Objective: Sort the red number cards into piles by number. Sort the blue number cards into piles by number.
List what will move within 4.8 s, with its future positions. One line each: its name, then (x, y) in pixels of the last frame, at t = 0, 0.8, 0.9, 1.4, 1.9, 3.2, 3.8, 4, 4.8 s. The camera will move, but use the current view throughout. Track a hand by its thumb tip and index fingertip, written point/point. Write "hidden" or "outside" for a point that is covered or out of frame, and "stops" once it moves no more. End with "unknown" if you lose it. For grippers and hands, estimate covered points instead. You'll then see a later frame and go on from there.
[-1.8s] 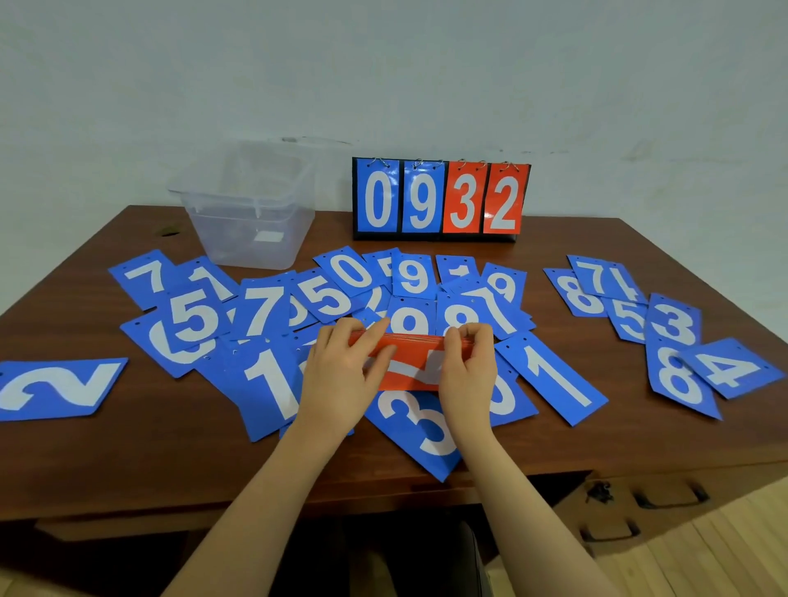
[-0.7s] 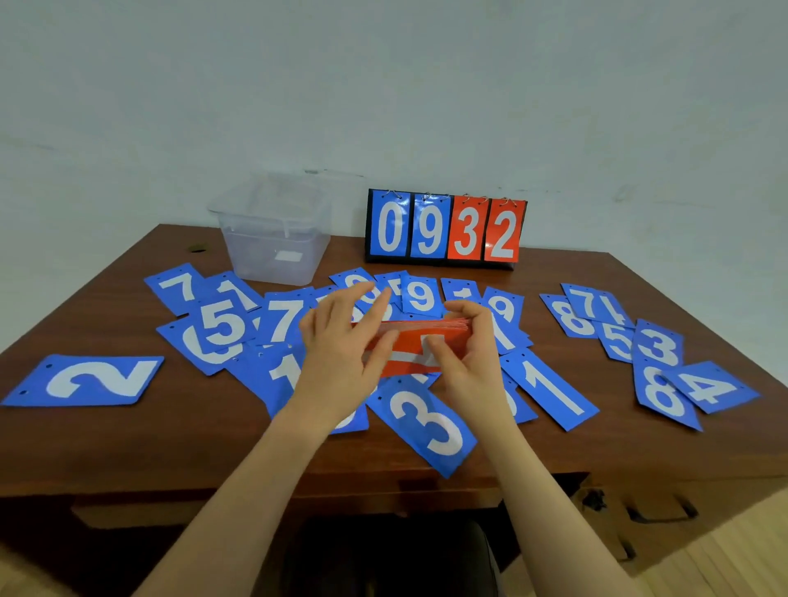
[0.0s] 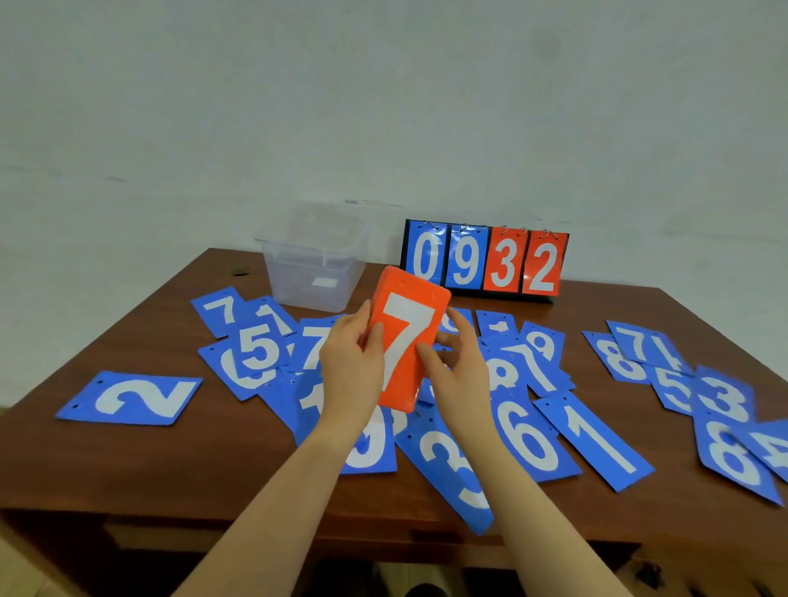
stack of red number cards: (404, 337) (383, 284) (383, 281) (379, 290) stops
blue number 3 card: (451, 468) (451, 468) (451, 468) (451, 468) (461, 473) (301, 409) (303, 403) (324, 397) hidden
blue number 9 card: (367, 431) (367, 431) (367, 431) (367, 431) (367, 431) (363, 419) (388, 376) (382, 361) (251, 412)
blue number 1 card: (311, 401) (311, 401) (311, 401) (311, 401) (311, 401) (311, 401) (311, 401) (314, 404) (324, 413)
left hand: (374, 315)/(365, 291) (390, 311)/(376, 272) (391, 307)/(377, 271) (382, 313)/(375, 287) (403, 404)/(402, 380) (277, 383)/(271, 355) (288, 386)/(274, 348) (308, 380)/(295, 343) (227, 400)/(207, 367)
right hand: (424, 339)/(449, 305) (397, 278)/(400, 270) (396, 275)/(393, 274) (413, 299)/(409, 299) (424, 432)/(427, 403) (353, 400)/(384, 387) (406, 347)/(416, 334) (406, 338)/(419, 327) (314, 415)/(352, 394)

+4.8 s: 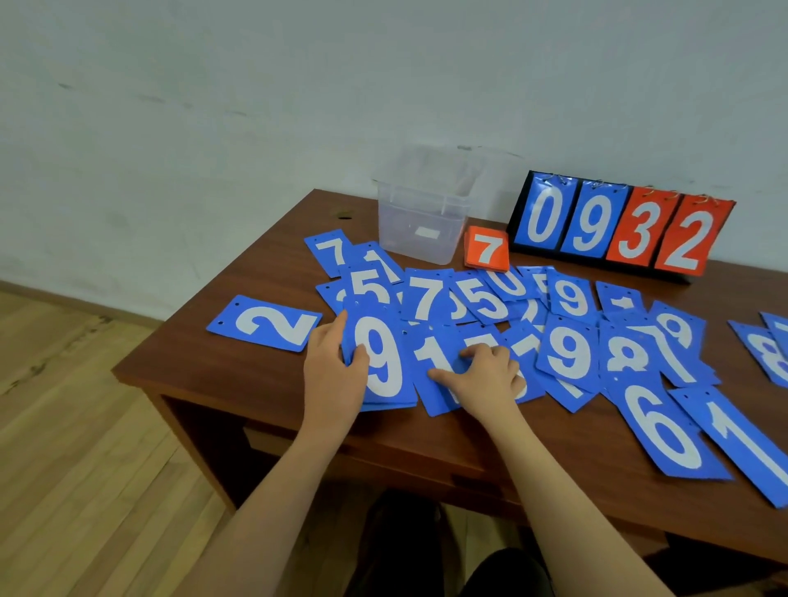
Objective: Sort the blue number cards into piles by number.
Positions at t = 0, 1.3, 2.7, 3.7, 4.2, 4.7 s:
blue number 1 card: (437, 366) (408, 362) hidden hidden hidden hidden
blue number 5 card: (489, 354) (481, 363) (489, 354) (491, 325) (483, 330) hidden
blue number 9 card: (569, 352) (569, 352) (569, 352) (549, 366) (562, 340) (503, 350)
left hand: (357, 339)/(338, 304) (388, 346)/(362, 306) (471, 346)/(447, 300) (472, 305)/(463, 275) (467, 314)/(457, 280) (486, 333)/(465, 291)
right hand: (429, 366)/(464, 351) (471, 377)/(473, 356) (519, 349)/(527, 337) (535, 350)/(565, 330) (592, 311)/(604, 295) (534, 323)/(546, 304)

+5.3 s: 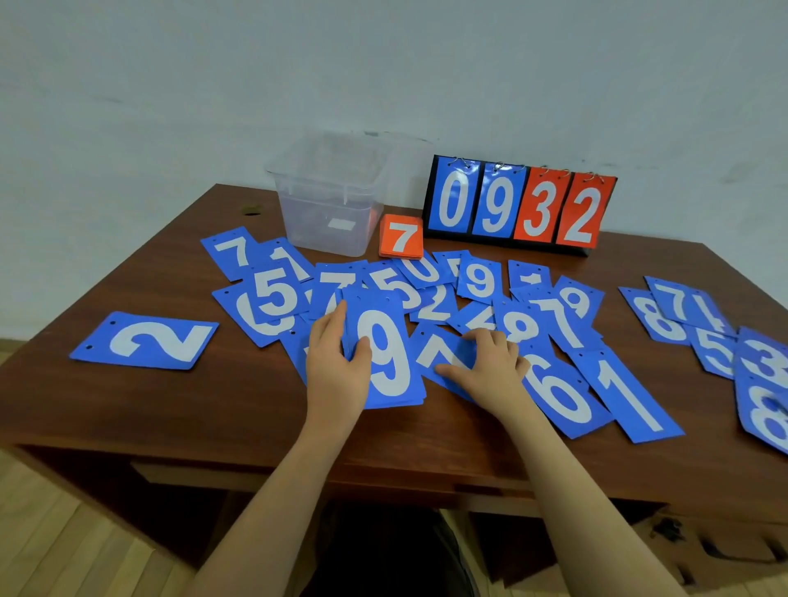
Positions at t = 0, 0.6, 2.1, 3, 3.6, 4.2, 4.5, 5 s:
blue number 7 card: (449, 361) (445, 341) (439, 365) hidden hidden hidden hidden hidden
blue number 6 card: (557, 389) (557, 389) (512, 366) (407, 352) (419, 351) hidden hidden hidden
blue number 8 card: (518, 329) (518, 329) hidden (480, 337) (496, 308) (428, 344) (428, 354) (435, 359)
blue number 4 card: hidden hidden hidden (477, 361) (477, 361) (477, 361) (496, 370) (501, 375)
left hand: (362, 336)/(339, 299) (410, 327)/(384, 285) (402, 341)/(391, 296) (382, 337)/(360, 298) (391, 331)/(370, 293) (411, 336)/(375, 293) (413, 346)/(375, 296) (419, 348)/(382, 299)
right hand: (439, 361)/(463, 334) (471, 339)/(480, 318) (534, 347)/(537, 326) (474, 356)/(506, 335) (499, 341)/(522, 310) (460, 359)/(469, 325) (494, 373)/(521, 348) (493, 377)/(530, 355)

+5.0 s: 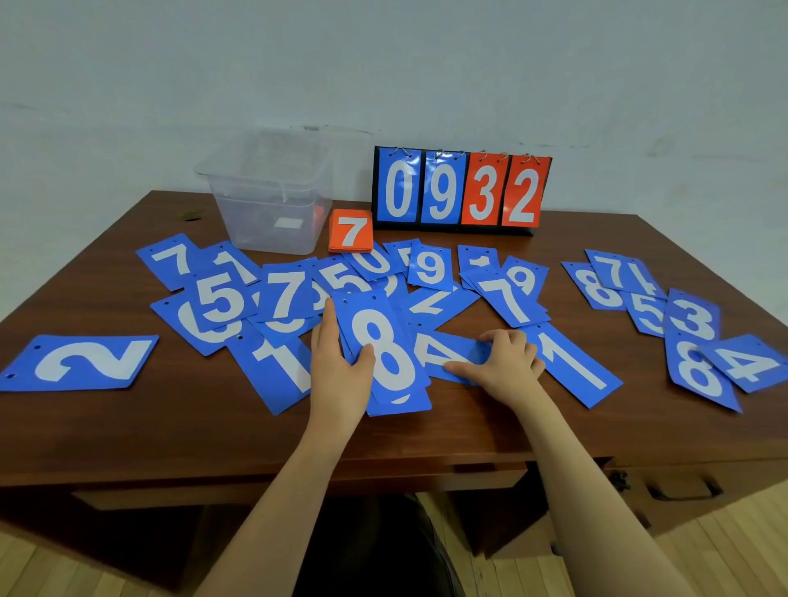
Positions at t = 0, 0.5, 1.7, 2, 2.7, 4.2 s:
blue number 4 card: (448, 357) (450, 348) (461, 363) (446, 357) (425, 334) hidden
blue number 1 card: (573, 363) (573, 363) (552, 357) (510, 360) (500, 329) (432, 276)
blue number 7 card: (506, 299) (506, 299) (506, 299) (506, 299) (506, 299) (484, 252)
left hand: (367, 339)/(326, 294) (355, 336)/(318, 288) (436, 349)/(417, 310) (416, 347)/(395, 310) (395, 328)/(369, 295) (418, 269)/(396, 246)
right hand: (444, 360)/(480, 335) (470, 342)/(485, 304) (523, 361)/(531, 342) (497, 362)/(515, 331) (535, 334)/(539, 312) (499, 254)/(512, 238)

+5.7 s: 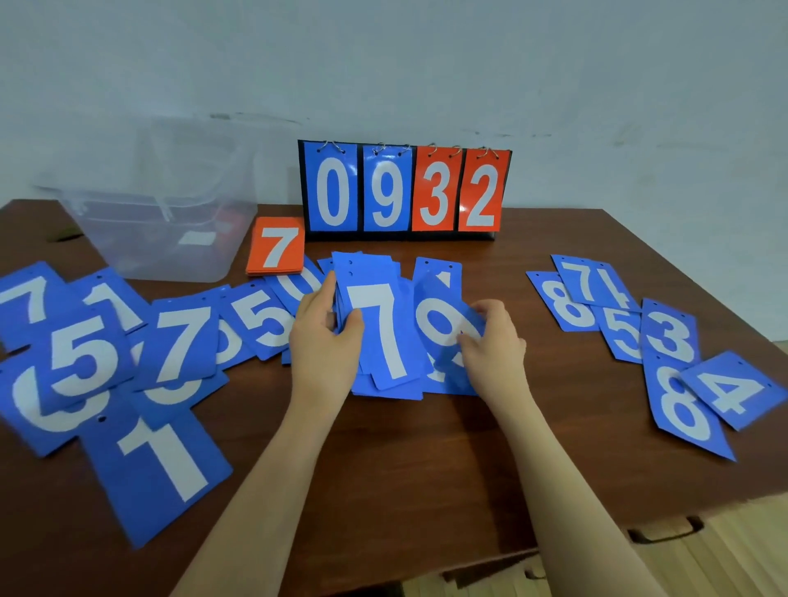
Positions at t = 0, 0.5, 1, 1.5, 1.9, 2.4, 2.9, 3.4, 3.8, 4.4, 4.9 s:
blue number 7 card: (379, 327) (359, 364) hidden hidden hidden hidden hidden hidden hidden hidden hidden
blue number 9 card: (443, 325) (418, 319) (361, 357) (362, 372) (351, 380) (297, 361) hidden hidden hidden hidden hidden
blue number 3 card: (453, 375) (454, 371) (456, 367) (448, 384) (451, 393) (354, 353) (283, 341) (291, 371) (284, 370) (254, 370) hidden
blue number 9 card: (375, 289) (375, 289) (375, 289) (375, 289) (375, 289) (375, 289) (375, 289) (360, 356) (366, 356) (336, 315) (280, 409)
blue number 1 card: (385, 362) (385, 362) (385, 362) (385, 362) (385, 362) (358, 359) (333, 355) (361, 503) stops
left hand: (352, 309)/(327, 267) (327, 332)/(294, 284) (330, 350)/(296, 307) (330, 359)/(303, 315) (317, 367)/(287, 323) (284, 357)/(252, 315) (242, 334)/(211, 302) (251, 368)/(221, 330) (239, 367)/(210, 330) (209, 374)/(165, 337) (224, 421)/(183, 376)
right hand: (461, 330)/(473, 304) (450, 335)/(462, 309) (431, 357)/(445, 324) (431, 393)/(460, 357) (457, 386)/(471, 365) (381, 359)/(387, 333) (358, 325)/(367, 295) (370, 387)/(367, 385) (348, 377)/(397, 350) (348, 339)/(365, 299) (305, 426)/(316, 385)

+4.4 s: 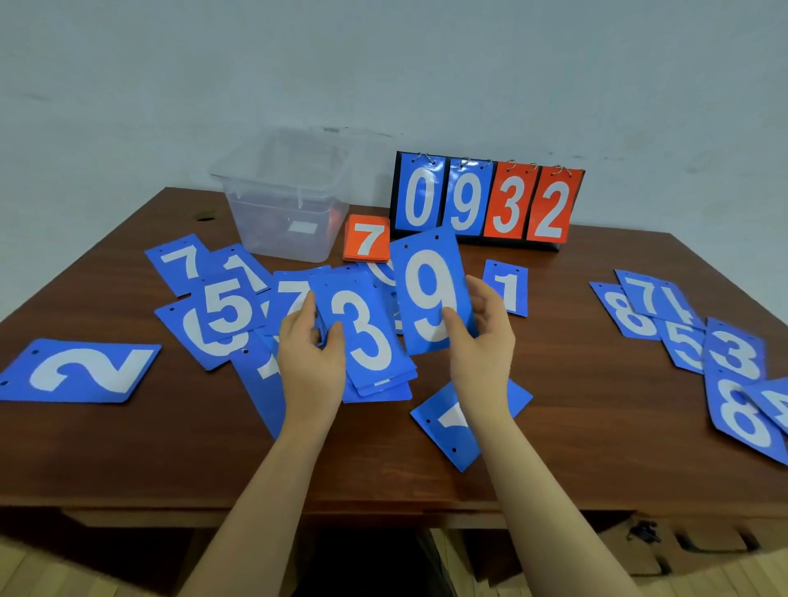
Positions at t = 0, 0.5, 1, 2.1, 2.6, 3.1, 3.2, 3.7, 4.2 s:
blue number 9 card: (431, 292) (381, 360) (374, 370) hidden hidden hidden hidden hidden hidden
blue number 1 card: (465, 416) (465, 416) (449, 410) (350, 358) (349, 292) (363, 303) (363, 308) (362, 318) hidden
blue number 5 card: (434, 274) (434, 274) (434, 274) (434, 274) (427, 275) (426, 316) (429, 317) (444, 311) (425, 301)
left hand: (336, 322)/(306, 291) (350, 356)/(322, 319) (340, 360)/(312, 318) (312, 338)/(283, 300) (328, 294)/(308, 266) (338, 302)/(320, 273) (338, 306)/(320, 276) (335, 316)/(314, 283) (371, 307)/(348, 271)
right hand: (447, 307)/(464, 276) (408, 370)/(417, 341) (430, 402)/(452, 363) (393, 337)/(399, 323) (414, 292)/(430, 274) (427, 337)/(424, 331) (429, 335)/(440, 319) (458, 329)/(476, 306) (446, 324)/(466, 299)

